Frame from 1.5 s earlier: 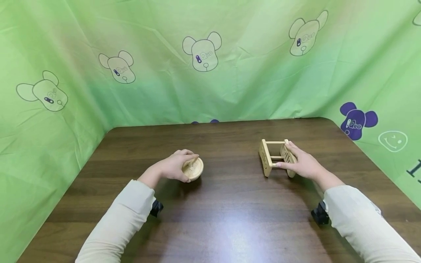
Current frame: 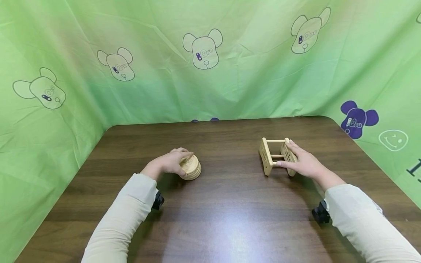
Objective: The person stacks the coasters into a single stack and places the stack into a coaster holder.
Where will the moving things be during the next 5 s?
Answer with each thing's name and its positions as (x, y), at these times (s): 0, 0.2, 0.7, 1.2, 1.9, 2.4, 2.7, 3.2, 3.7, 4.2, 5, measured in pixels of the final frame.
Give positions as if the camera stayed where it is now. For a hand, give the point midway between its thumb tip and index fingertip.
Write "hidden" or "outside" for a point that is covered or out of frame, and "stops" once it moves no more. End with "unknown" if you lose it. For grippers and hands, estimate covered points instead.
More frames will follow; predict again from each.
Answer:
stack of round wooden coasters: (190, 171) (190, 171) (190, 171) (190, 171) (190, 171) (190, 171) (190, 171) (190, 165) (190, 165) (189, 164) (205, 155)
left hand: (200, 163) (201, 163) (199, 158) (197, 161) (196, 161) (196, 161) (197, 161) (197, 161) (197, 160) (195, 160) (210, 151)
right hand: (294, 152) (294, 151) (295, 149) (291, 145) (257, 150) (231, 163) (219, 167) (210, 165) (210, 166) (207, 165) (221, 156)

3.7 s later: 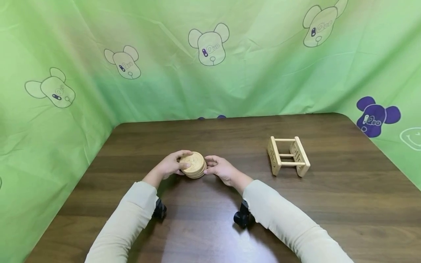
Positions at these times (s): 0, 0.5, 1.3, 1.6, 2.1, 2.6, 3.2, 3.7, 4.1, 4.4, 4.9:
stack of round wooden coasters: (193, 165) (193, 164) (209, 156) (218, 152) (238, 143) (259, 140) (282, 141) (291, 144) (291, 147) (291, 146) (289, 151)
left hand: (203, 159) (200, 159) (215, 150) (225, 146) (245, 137) (266, 134) (290, 134) (298, 137) (297, 140) (298, 139) (297, 144)
right hand: (216, 165) (213, 164) (227, 155) (237, 150) (257, 142) (279, 139) (304, 139) (312, 142) (310, 146) (308, 145) (306, 148)

